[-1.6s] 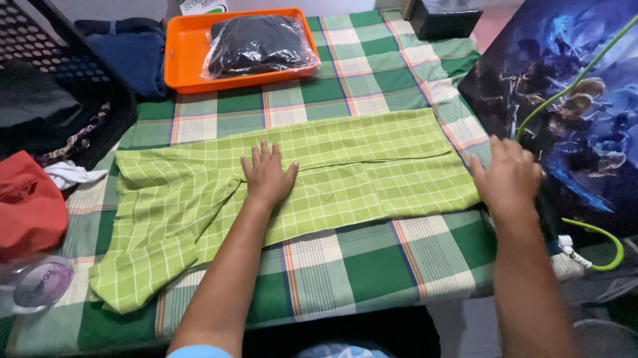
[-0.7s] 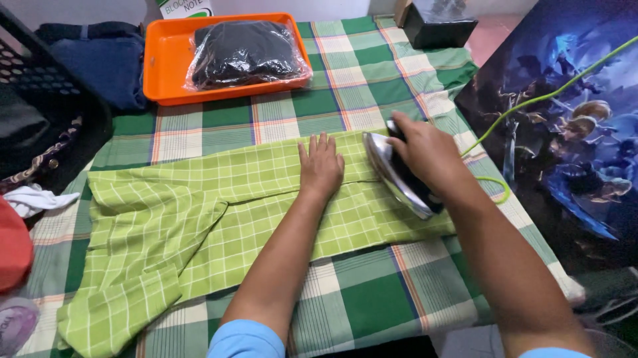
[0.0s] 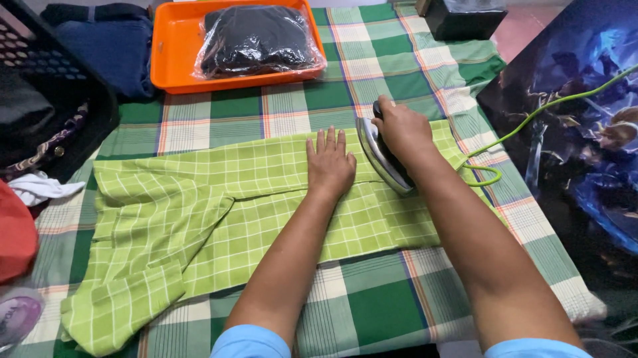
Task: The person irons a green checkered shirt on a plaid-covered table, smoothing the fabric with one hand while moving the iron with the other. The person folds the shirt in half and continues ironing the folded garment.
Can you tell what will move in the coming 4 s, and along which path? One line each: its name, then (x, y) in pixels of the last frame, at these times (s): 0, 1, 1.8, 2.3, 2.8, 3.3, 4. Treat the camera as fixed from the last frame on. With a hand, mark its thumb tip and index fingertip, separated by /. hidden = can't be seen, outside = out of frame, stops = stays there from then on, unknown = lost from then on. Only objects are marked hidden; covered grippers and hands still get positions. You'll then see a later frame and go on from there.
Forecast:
black and silver iron with green cord: (389, 152) (421, 157) (409, 162) (439, 161) (460, 162) (473, 163) (393, 155)
left hand: (351, 156)/(342, 134) (354, 158)/(341, 135) (362, 150)/(356, 130) (375, 154)/(359, 132) (375, 154)/(358, 132) (376, 154)/(359, 132) (358, 153)/(351, 132)
right hand: (375, 122)/(382, 100) (415, 126)/(418, 104) (402, 132)/(398, 111) (438, 132)/(445, 114) (463, 128)/(472, 113) (473, 130)/(481, 113) (382, 127)/(382, 106)

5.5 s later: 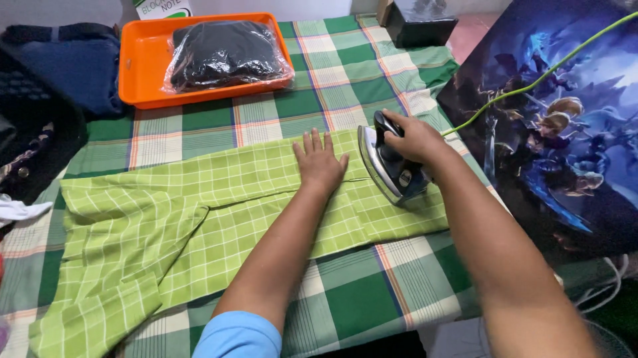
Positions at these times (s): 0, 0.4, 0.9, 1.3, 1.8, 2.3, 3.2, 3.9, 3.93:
black and silver iron with green cord: (392, 161) (396, 159) (402, 158) (425, 180) (416, 129) (394, 126) (385, 125) (377, 133) (377, 134)
left hand: (347, 157)/(327, 137) (356, 158)/(343, 136) (356, 158)/(341, 136) (356, 158)/(342, 137) (358, 157)/(336, 134) (366, 164)/(334, 134) (366, 163)/(332, 131) (329, 155)/(323, 138) (330, 155)/(322, 138)
right hand: (387, 136)/(384, 114) (392, 130)/(395, 113) (404, 127)/(414, 113) (430, 148)/(436, 129) (397, 104)/(411, 102) (372, 122)/(387, 108) (362, 124)/(376, 110) (352, 130)/(367, 114) (353, 133)/(367, 117)

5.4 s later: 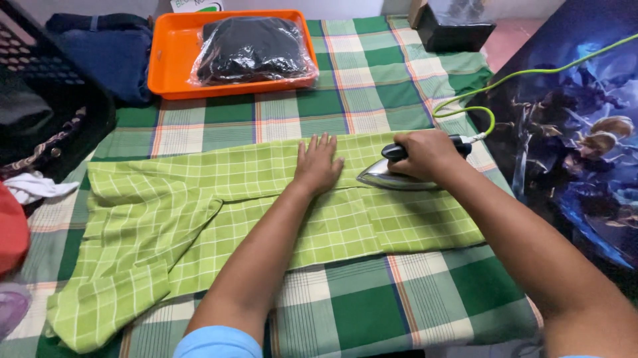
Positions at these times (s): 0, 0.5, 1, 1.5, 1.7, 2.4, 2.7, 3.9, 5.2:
black and silver iron with green cord: (412, 167) (337, 152) (324, 147) (332, 146) (336, 144) (329, 160) (321, 170) (286, 179) (278, 158)
left hand: (342, 162)/(335, 139) (280, 165)/(270, 146) (267, 165)/(259, 144) (264, 168)/(247, 146) (265, 168)/(246, 147) (257, 166)/(249, 146) (258, 164)/(246, 147) (219, 176)/(206, 156) (209, 178)/(196, 159)
right hand: (389, 166)/(403, 150) (312, 152)/(326, 134) (300, 144)/(315, 128) (304, 141)/(323, 127) (309, 136)/(328, 124) (303, 151)/(321, 139) (298, 171)/(311, 155) (261, 182)/(275, 162) (251, 153)/(265, 136)

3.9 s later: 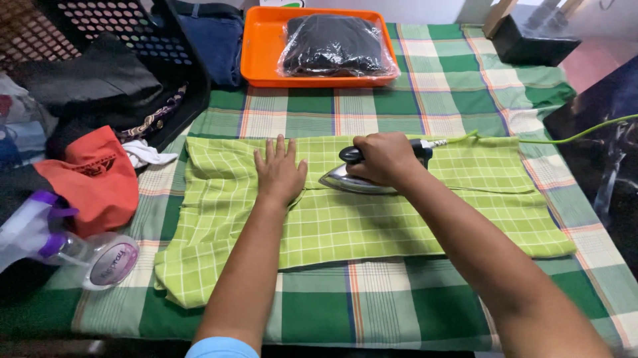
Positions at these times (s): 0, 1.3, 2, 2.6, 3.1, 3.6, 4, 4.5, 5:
black and silver iron with green cord: (371, 171) (361, 152) (354, 140) (353, 146) (316, 151) (306, 140) (284, 142) (277, 141) (265, 140)
left hand: (306, 162)/(292, 142) (296, 162)/(283, 144) (297, 161)/(283, 142) (267, 157)/(256, 140) (240, 157)/(220, 144) (234, 160)/(206, 147) (206, 157)/(180, 141) (200, 158)/(177, 139) (197, 156)/(191, 146)
right hand: (347, 172)/(361, 154) (336, 144)/(351, 129) (329, 131)/(344, 119) (329, 136)/(344, 124) (290, 152)/(304, 133) (281, 142)/(293, 124) (256, 141)/(272, 124) (249, 139)/(264, 123) (244, 133)/(247, 112)

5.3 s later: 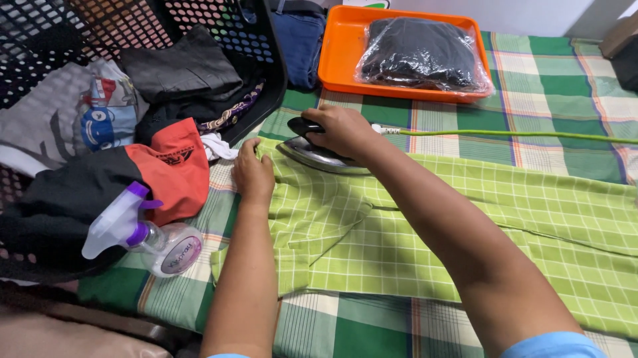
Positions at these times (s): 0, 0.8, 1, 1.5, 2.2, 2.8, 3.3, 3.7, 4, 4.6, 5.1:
black and silver iron with green cord: (326, 149) (317, 146) (325, 151) (346, 159) (340, 159) (346, 161) (371, 176) (383, 184) (388, 189) (396, 181) (390, 179)
left hand: (265, 158)/(259, 141) (266, 159)/(261, 143) (266, 160)/(261, 143) (266, 159)/(259, 141) (292, 170)/(279, 145) (292, 169)/(283, 144) (289, 169)/(282, 145) (290, 169)/(281, 145) (290, 169)/(281, 145) (336, 181)/(331, 156) (336, 177)/(327, 151)
right hand: (310, 136)/(305, 118) (294, 130)/(283, 110) (303, 134)/(295, 113) (325, 141)/(320, 118) (322, 144)/(310, 123) (328, 143)/(320, 121) (352, 151)/(347, 130) (367, 155)/(366, 132) (371, 165)/(371, 141) (379, 157)/(379, 134) (373, 156)/(371, 134)

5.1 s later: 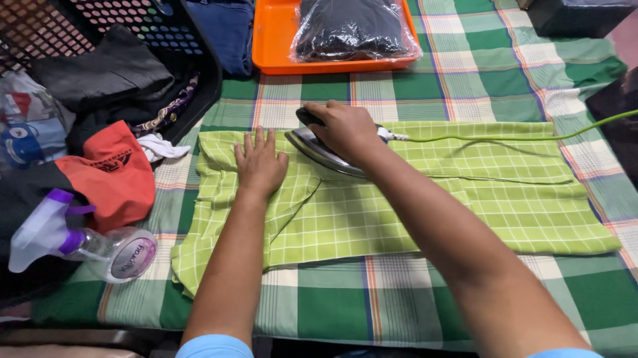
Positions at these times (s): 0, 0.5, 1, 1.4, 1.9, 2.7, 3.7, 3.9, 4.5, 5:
black and silver iron with green cord: (332, 147) (333, 153) (339, 151) (349, 152) (379, 153) (384, 149) (384, 150) (393, 154) (399, 148) (404, 146)
right hand: (312, 127)/(306, 106) (311, 128)/(310, 108) (319, 129)/(318, 109) (332, 133)/(327, 109) (360, 129)/(359, 106) (367, 131)/(360, 108) (367, 127)/(360, 104) (378, 133)/(370, 111) (378, 125)/(376, 103) (382, 123)/(386, 100)

